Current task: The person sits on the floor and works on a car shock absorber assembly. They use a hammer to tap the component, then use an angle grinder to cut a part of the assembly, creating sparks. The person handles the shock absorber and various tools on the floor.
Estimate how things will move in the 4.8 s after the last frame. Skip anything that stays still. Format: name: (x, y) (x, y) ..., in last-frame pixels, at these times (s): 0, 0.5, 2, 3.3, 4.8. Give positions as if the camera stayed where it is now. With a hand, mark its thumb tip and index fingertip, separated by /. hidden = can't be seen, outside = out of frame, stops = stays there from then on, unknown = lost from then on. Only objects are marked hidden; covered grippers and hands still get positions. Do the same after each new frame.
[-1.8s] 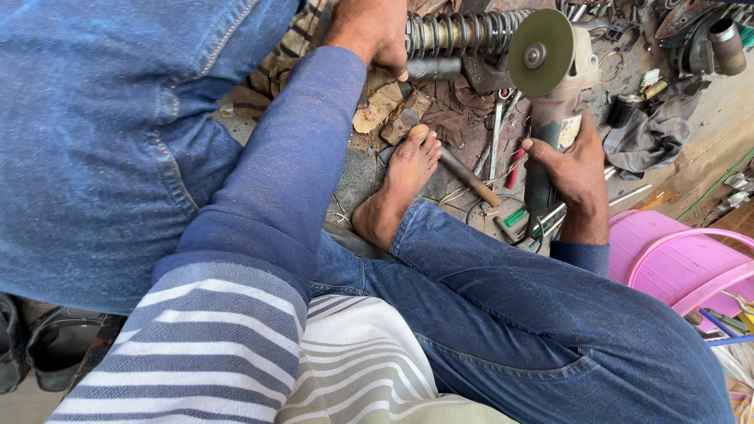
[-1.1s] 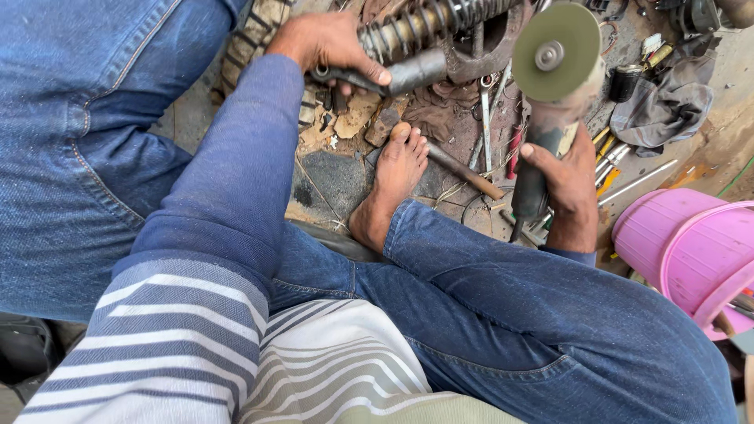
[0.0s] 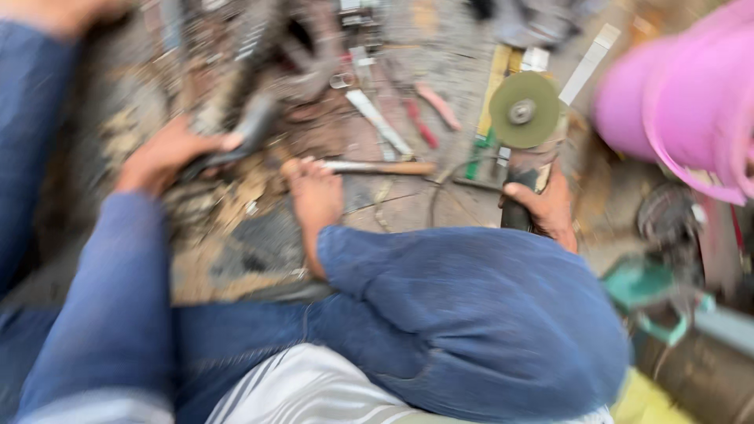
angle grinder with green disc: (527, 159) (621, 286) (591, 240) (597, 249) (597, 249)
coil-spring shock absorber with side reservoir: (242, 77) (263, 35) (267, 44) (273, 53) outside
left hand: (236, 143)/(233, 137) (243, 123)/(227, 117) (252, 139)/(221, 122) (261, 132)/(219, 126) (298, 188)/(278, 182)
right hand: (513, 183)/(526, 155) (584, 286)/(596, 267) (588, 221)/(585, 224) (515, 214)/(530, 214) (433, 109)/(461, 90)

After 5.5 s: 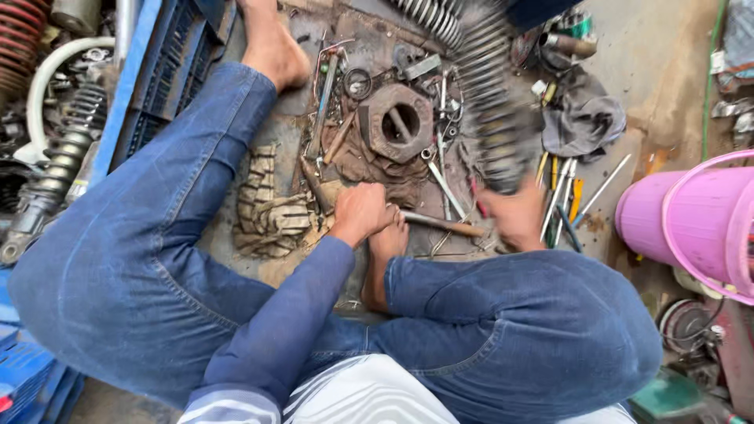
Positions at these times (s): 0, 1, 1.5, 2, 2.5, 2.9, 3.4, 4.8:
coil-spring shock absorber with side reservoir: (492, 112) (430, 143) (423, 146) (416, 138) (427, 138) (471, 118) (422, 132) (431, 136)
left hand: (393, 208)/(375, 204) (395, 209)/(379, 206) (403, 210)/(388, 209) (425, 180)/(402, 165) (427, 183)/(406, 176) (401, 156)/(411, 178) (364, 150)/(364, 159) (421, 171)/(410, 166)
right hand: (485, 192)/(502, 172) (452, 216)/(479, 204) (433, 210)/(441, 210) (440, 196)/(431, 210) (429, 195)/(437, 197) (463, 176)/(461, 196) (440, 187)/(456, 208) (438, 192)/(449, 211)

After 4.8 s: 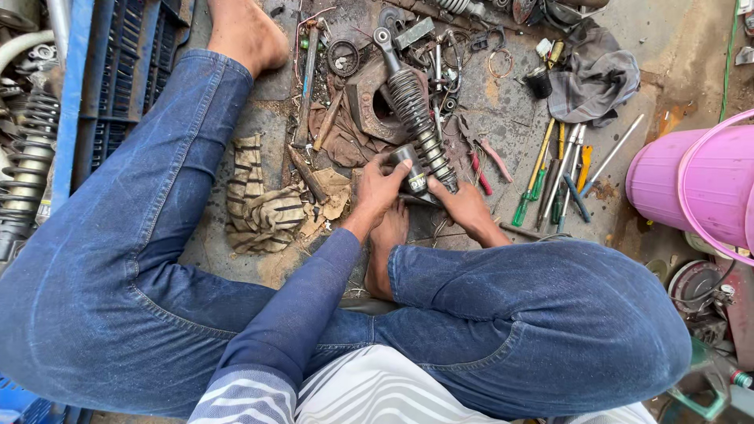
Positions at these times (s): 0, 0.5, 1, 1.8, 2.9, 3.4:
coil-spring shock absorber with side reservoir: (416, 121) (416, 113) (418, 121) (423, 100) (422, 86) (468, 72)
left hand: (408, 163)/(396, 157) (413, 160)/(411, 153) (385, 142)/(386, 143) (373, 77)/(351, 36) (346, 111)/(335, 99) (401, 57)/(384, 34)
right hand: (429, 183)/(444, 200) (433, 190)/(449, 159) (444, 186)/(436, 182) (473, 136)/(481, 108) (460, 93)/(479, 63) (523, 154)/(545, 135)

